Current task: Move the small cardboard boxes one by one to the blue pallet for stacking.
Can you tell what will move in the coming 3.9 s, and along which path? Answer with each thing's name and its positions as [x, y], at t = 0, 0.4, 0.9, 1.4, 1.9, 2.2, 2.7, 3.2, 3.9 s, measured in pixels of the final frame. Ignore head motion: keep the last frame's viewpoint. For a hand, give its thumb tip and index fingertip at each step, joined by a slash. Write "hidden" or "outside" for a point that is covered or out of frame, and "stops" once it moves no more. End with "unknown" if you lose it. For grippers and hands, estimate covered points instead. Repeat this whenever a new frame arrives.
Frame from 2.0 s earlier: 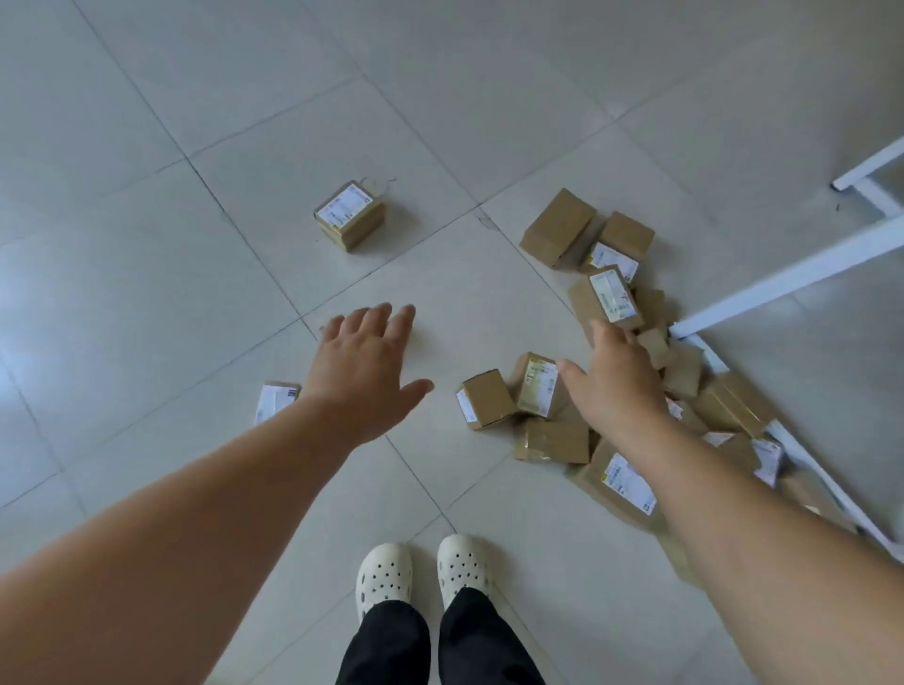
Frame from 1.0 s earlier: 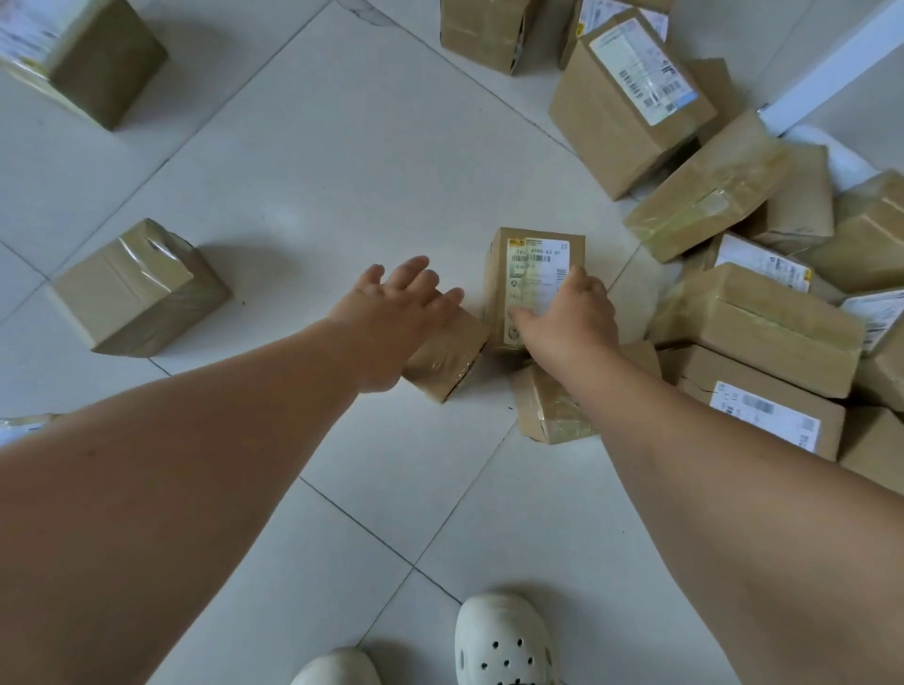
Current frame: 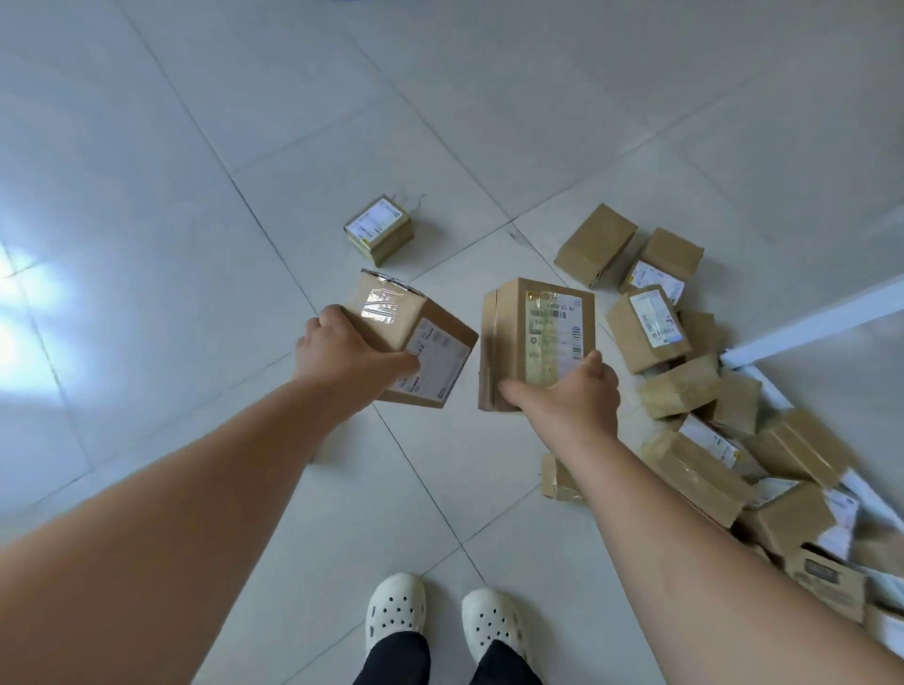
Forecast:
small cardboard box with white label: [412, 339] outside hidden hidden hidden hidden outside outside outside
small cardboard box with yellow-tinted label: [540, 343] [284, 200] hidden hidden hidden hidden outside outside outside
left hand: [415, 364]/[357, 323] outside unknown
right hand: [506, 384]/[592, 351] [178, 365]/[424, 129] unknown

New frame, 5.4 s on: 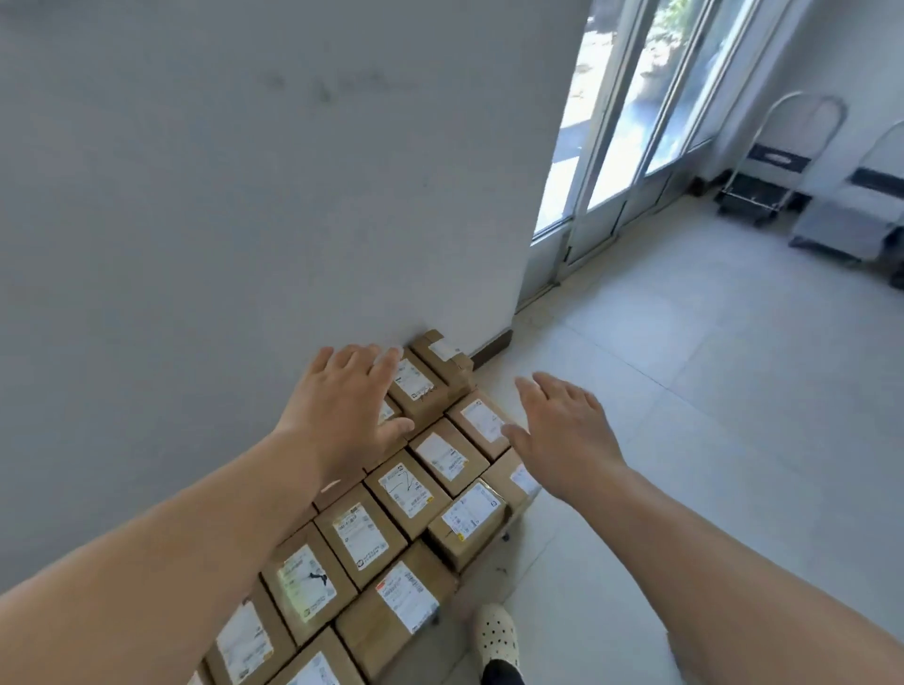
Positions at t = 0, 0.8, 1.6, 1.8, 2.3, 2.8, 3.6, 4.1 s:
left hand: [419, 409]/[400, 334] outside outside outside outside outside outside outside
right hand: [504, 417]/[517, 374] outside outside outside outside outside outside outside

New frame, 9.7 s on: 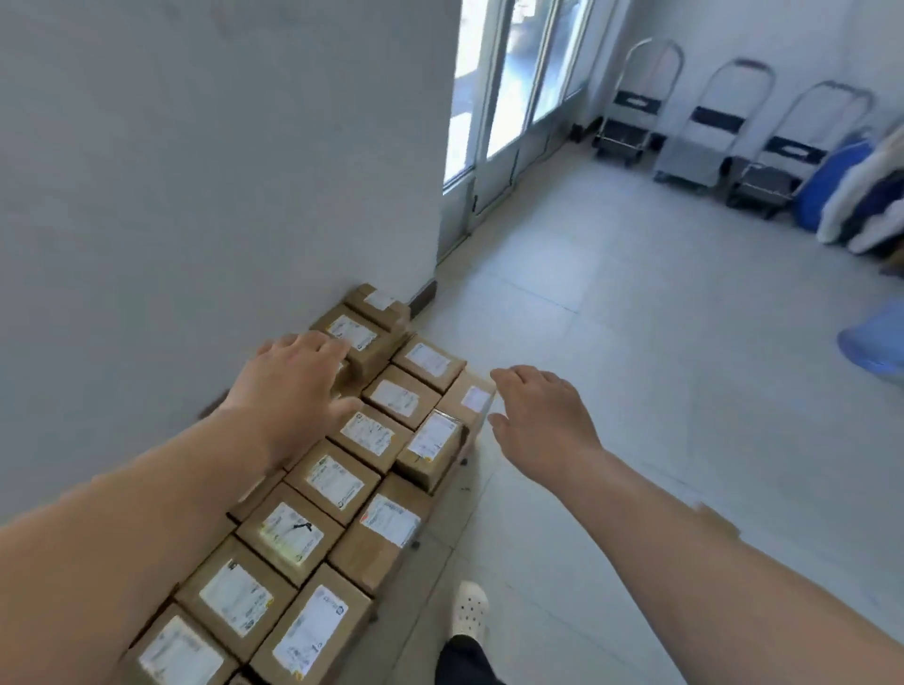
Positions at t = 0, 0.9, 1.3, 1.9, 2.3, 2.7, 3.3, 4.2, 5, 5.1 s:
left hand: [369, 396]/[352, 331] outside outside outside outside outside outside outside outside outside/[687, 683]
right hand: [495, 405]/[492, 373] outside outside outside outside outside outside outside outside outside

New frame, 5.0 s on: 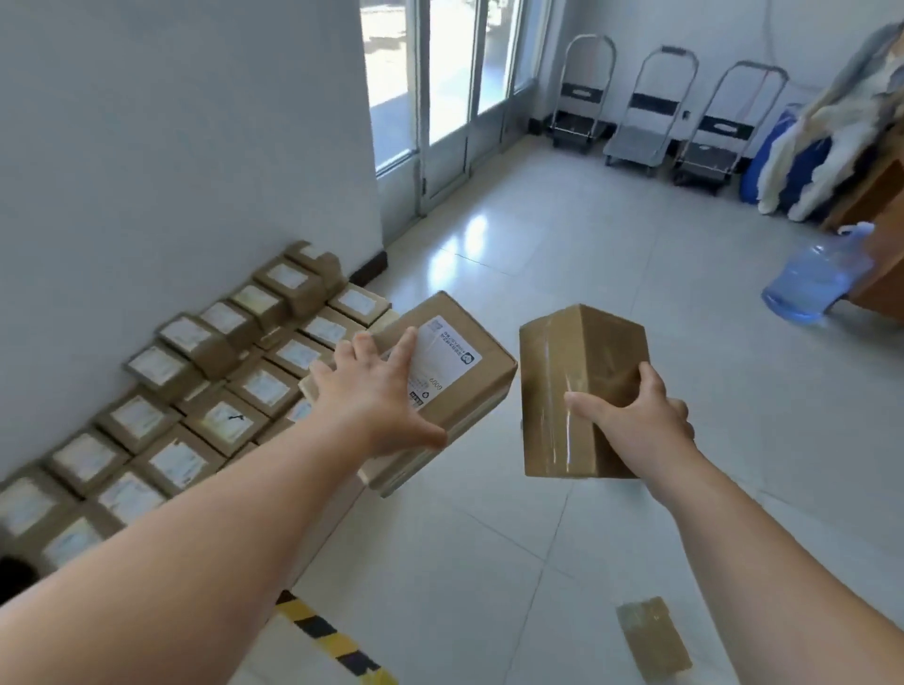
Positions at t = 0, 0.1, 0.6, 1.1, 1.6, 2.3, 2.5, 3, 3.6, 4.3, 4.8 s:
wide cardboard box with white label: [421, 384] [329, 374] outside outside outside [22, 474] [27, 471] [17, 457] [7, 457] [17, 463] [54, 426]
long taped cardboard box: [583, 391] [496, 368] [160, 341] [75, 355] [91, 407] [91, 432] [94, 429] [99, 417] [86, 402] [93, 401] [100, 389]
left hand: [449, 433]/[412, 317] [360, 422]/[316, 311] [16, 417]/outside outside [24, 427]/outside [71, 458]/outside [76, 457]/outside [44, 439]/outside [97, 405]/[67, 400] [76, 452]/outside [88, 419]/[41, 430]
right hand: [568, 391]/[643, 360] [478, 368]/[554, 335] [120, 339]/[223, 316] [82, 339]/[94, 359] [121, 391]/[111, 396] [76, 455]/[126, 409] [66, 476]/[102, 419] [108, 410]/[126, 412] [97, 390]/[110, 412] [84, 436]/[113, 393] [104, 415]/[120, 386]

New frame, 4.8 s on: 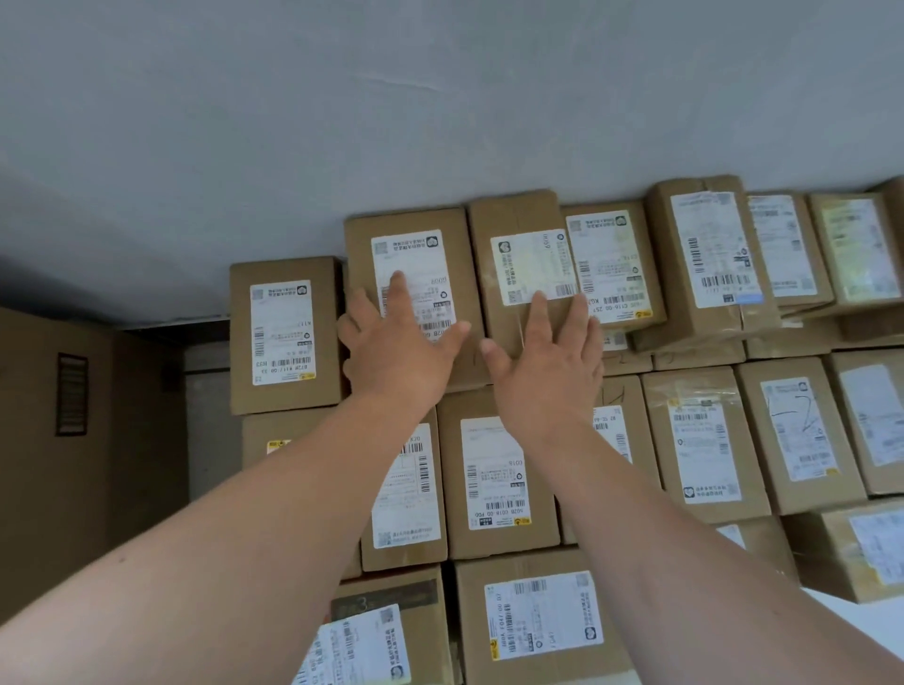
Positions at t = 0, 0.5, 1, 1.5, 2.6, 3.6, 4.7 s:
wide cardboard box with white label: [412, 294] [418, 295] [481, 343] [481, 343] hidden hidden hidden
long taped cardboard box: [524, 275] [528, 279] [702, 318] hidden hidden hidden hidden
left hand: [463, 320]/[388, 265] [449, 341]/[395, 254] [533, 467]/[453, 163] unknown
right hand: [490, 334]/[547, 285] [511, 344]/[553, 294] [844, 484]/[859, 333] unknown

